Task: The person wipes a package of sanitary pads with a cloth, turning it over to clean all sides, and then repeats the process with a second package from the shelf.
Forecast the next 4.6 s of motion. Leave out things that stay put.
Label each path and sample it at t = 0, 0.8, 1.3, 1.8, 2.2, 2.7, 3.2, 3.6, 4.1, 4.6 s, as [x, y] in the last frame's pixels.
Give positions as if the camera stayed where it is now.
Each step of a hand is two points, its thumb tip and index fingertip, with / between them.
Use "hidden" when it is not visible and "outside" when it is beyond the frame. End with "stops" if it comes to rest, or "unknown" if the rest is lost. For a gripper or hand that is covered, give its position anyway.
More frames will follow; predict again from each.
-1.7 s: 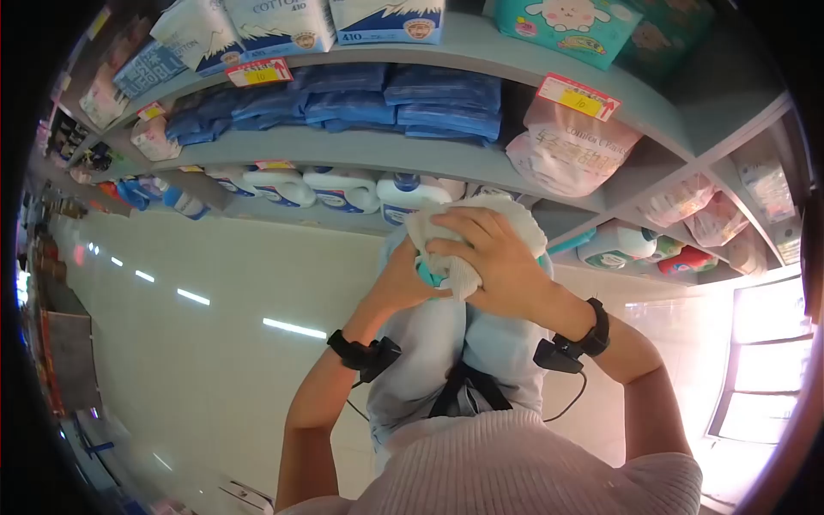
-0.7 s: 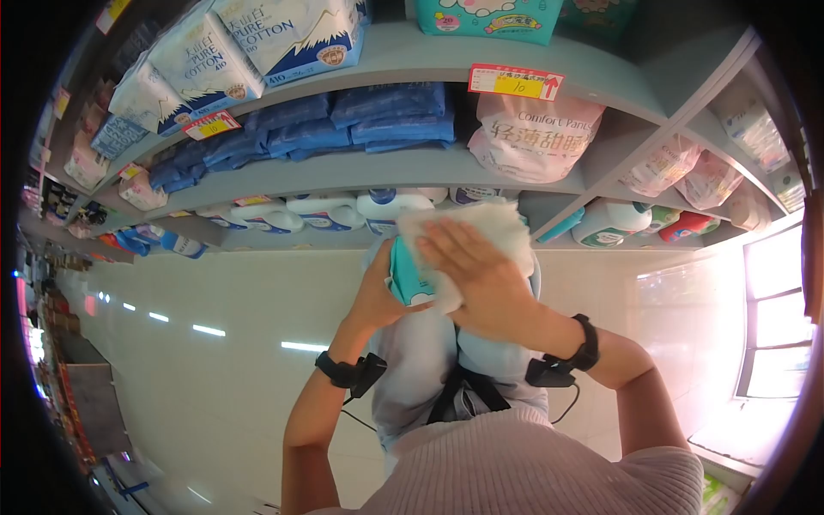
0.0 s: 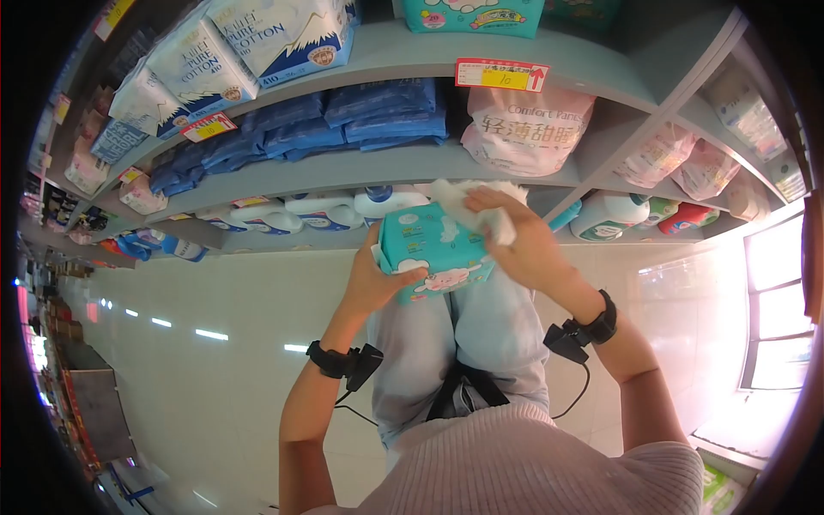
white cleaning cloth: [474, 209] [450, 237] [440, 245] [445, 281] [460, 238] [453, 232] [442, 241] [444, 244] [426, 246] [416, 245]
teal sanitary pad package: [435, 251] [422, 270] [399, 280] [427, 247] [421, 256] [434, 270] [421, 263] [398, 265] [392, 275] [392, 277]
left hand: [426, 272]/[403, 221] [420, 326]/[372, 229] [417, 314]/[384, 232] [415, 304]/[391, 234] [418, 306]/[392, 227] [405, 245]/[393, 238] [413, 307]/[390, 225] [411, 299]/[389, 228] [408, 298]/[389, 233] [405, 295]/[392, 238]
right hand: [486, 235]/[481, 201] [450, 281]/[440, 226] [408, 300]/[394, 243] [445, 352]/[407, 302] [467, 285]/[455, 230] [455, 252]/[445, 205] [447, 257]/[424, 213] [425, 300]/[397, 259] [416, 293]/[387, 264] [414, 293]/[380, 263]

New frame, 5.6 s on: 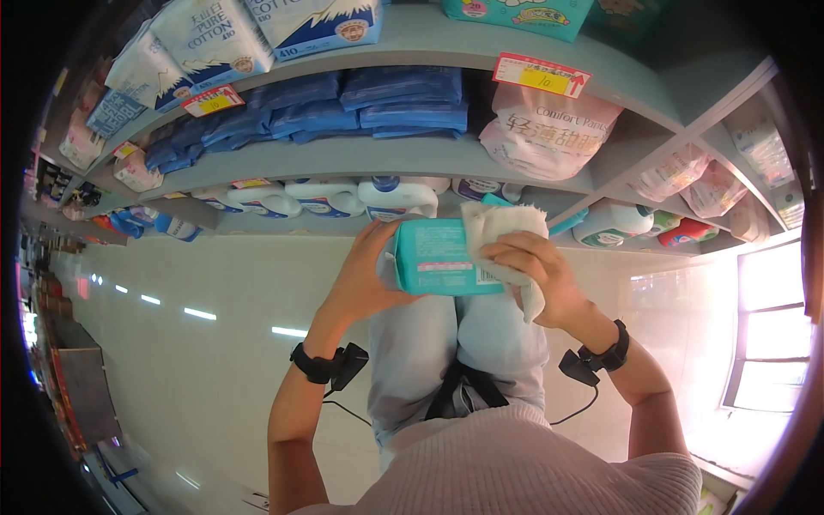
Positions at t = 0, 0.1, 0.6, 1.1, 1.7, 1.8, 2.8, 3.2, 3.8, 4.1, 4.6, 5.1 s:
white cleaning cloth: [506, 239] [503, 238] [476, 245] [549, 268] [588, 341] [579, 361] [540, 285] [578, 260] [461, 272] [464, 288] [486, 263] [486, 243]
teal sanitary pad package: [448, 256] [450, 254] [416, 262] [453, 266] [481, 370] [480, 378] [461, 308] [467, 272] [421, 306] [428, 311] [437, 288] [438, 245]
left hand: [420, 296]/[407, 221] [421, 296]/[407, 219] [433, 295]/[406, 222] [434, 310]/[397, 235] [445, 393]/[402, 354] [443, 398]/[402, 366] [433, 340]/[415, 287] [439, 315]/[444, 278] [421, 321]/[368, 270] [428, 317]/[384, 268] [452, 309]/[407, 257] [451, 292]/[415, 231]
right hand: [510, 290]/[498, 259] [510, 289]/[499, 250] [451, 304]/[427, 244] [575, 266]/[558, 231] [572, 386]/[572, 294] [568, 400]/[570, 307] [531, 291]/[539, 259] [580, 257]/[590, 233] [454, 311]/[449, 246] [419, 346]/[404, 289] [462, 297]/[465, 238] [446, 297]/[448, 245]

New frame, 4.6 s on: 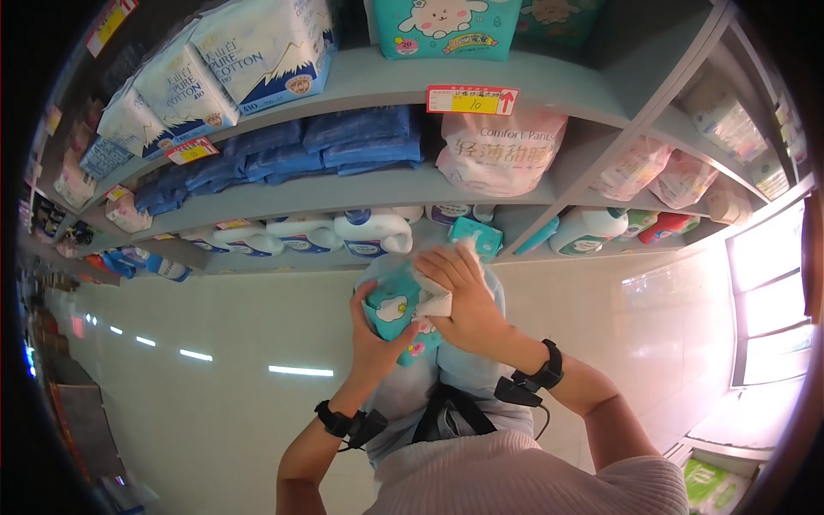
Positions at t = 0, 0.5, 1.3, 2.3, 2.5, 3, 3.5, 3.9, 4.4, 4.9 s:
white cleaning cloth: [444, 281] [445, 262] [434, 253] [417, 272] [421, 267] [436, 261] [428, 272] [424, 271] [466, 307] [482, 299]
teal sanitary pad package: [404, 309] [405, 269] [398, 275] [408, 259] [399, 268] [405, 273] [403, 294] [396, 292] [423, 281] [430, 278]
left hand: [420, 327]/[375, 283] [420, 313]/[383, 259] [418, 311]/[385, 255] [412, 308]/[384, 260] [418, 303]/[387, 256] [417, 311]/[385, 260] [397, 276]/[378, 267] [408, 325]/[381, 253] [405, 320]/[390, 254] [434, 275]/[420, 246]
right hand: [426, 315]/[422, 260] [412, 317]/[410, 268] [421, 280]/[406, 240] [382, 325]/[377, 275] [390, 313]/[384, 265] [435, 280]/[424, 245] [418, 297]/[412, 249] [410, 302]/[395, 257] [458, 358]/[447, 307] [480, 316]/[474, 275]

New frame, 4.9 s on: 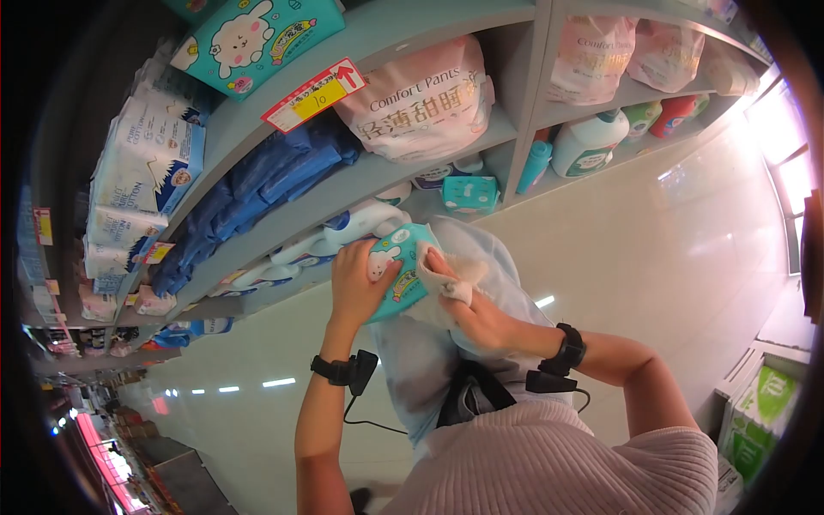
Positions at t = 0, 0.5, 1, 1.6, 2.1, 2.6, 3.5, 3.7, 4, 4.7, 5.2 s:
white cleaning cloth: [448, 281] [427, 272] [451, 308] [442, 303] [403, 316] [394, 260] [376, 270] [378, 271] [386, 272] [402, 272] [371, 298]
teal sanitary pad package: [399, 270] [390, 274] [401, 276] [403, 265] [385, 267] [388, 280] [381, 287] [377, 287] [373, 287] [366, 294] [357, 291]
left hand: [401, 266]/[379, 242] [398, 269]/[380, 248] [404, 273]/[380, 248] [423, 314]/[379, 242] [410, 313]/[347, 251] [414, 319]/[360, 252] [407, 315]/[352, 255] [406, 318]/[351, 258] [401, 322]/[345, 263] [385, 334]/[332, 285] [388, 338]/[324, 292]
right hand: [449, 301]/[434, 257] [426, 236]/[413, 246] [449, 325]/[441, 291] [444, 324]/[432, 271] [423, 358]/[384, 327] [397, 274]/[369, 241] [392, 296]/[354, 255] [392, 292]/[358, 251] unknown

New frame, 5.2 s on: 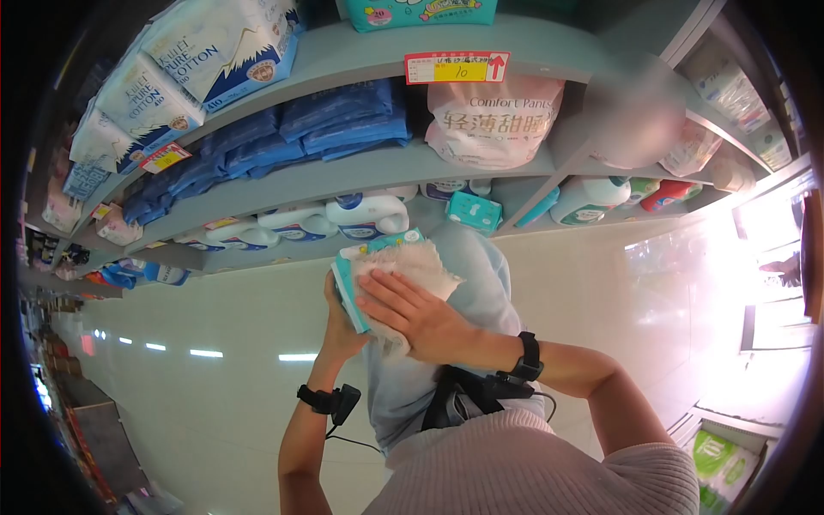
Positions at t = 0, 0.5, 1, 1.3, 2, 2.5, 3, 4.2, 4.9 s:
white cleaning cloth: [406, 281] [423, 267] [457, 264] [512, 284] [605, 301] [540, 243] [505, 215] [541, 5] [642, 77]
teal sanitary pad package: [373, 273] [375, 273] [383, 255] [447, 280] [562, 260] [494, 216] [475, 206] [468, 210] [468, 210]
teal sanitary pad package: [420, 12] [420, 12] [420, 12] [420, 12] [420, 12] [420, 12] [420, 12] outside outside
left hand: [395, 328]/[335, 265] [391, 316]/[338, 256] [390, 303]/[337, 233] [423, 311]/[447, 253] [535, 286]/[579, 273] [502, 290]/[514, 260] [479, 284]/[485, 256] [394, 320]/[394, 295] [382, 311]/[311, 218]
right hand: [389, 348]/[361, 295] [436, 302]/[402, 263] [459, 282]/[450, 243] [500, 277]/[504, 229] [585, 261]/[568, 274] [516, 227]/[516, 223] [494, 196]/[495, 189] outside [620, 5]/outside

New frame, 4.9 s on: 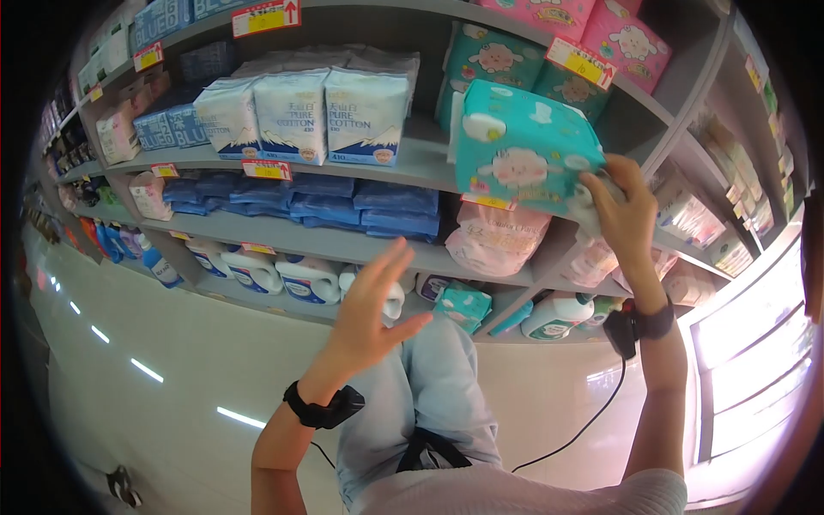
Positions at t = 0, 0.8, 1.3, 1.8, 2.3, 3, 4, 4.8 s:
white cleaning cloth: [588, 212] [468, 300] [386, 328] [417, 335] [433, 325] [395, 329] [412, 325] [430, 324]
teal sanitary pad package: [525, 152] [412, 337] [416, 337] [381, 335] [381, 339] hidden [380, 323] [400, 334]
left hand: [431, 321]/[413, 252] [415, 362]/[389, 313] [402, 365]/[379, 320] [406, 366]/[385, 318] [404, 365]/[377, 313] [405, 363]/[392, 322] [411, 362]/[386, 315] [411, 358]/[389, 312]
right hand: [584, 178]/[600, 157] [484, 303]/[488, 275] [401, 355]/[390, 320] [429, 321]/[411, 310] [450, 320]/[435, 319] [390, 372]/[382, 323] [418, 355]/[405, 321] [444, 350]/[433, 314]

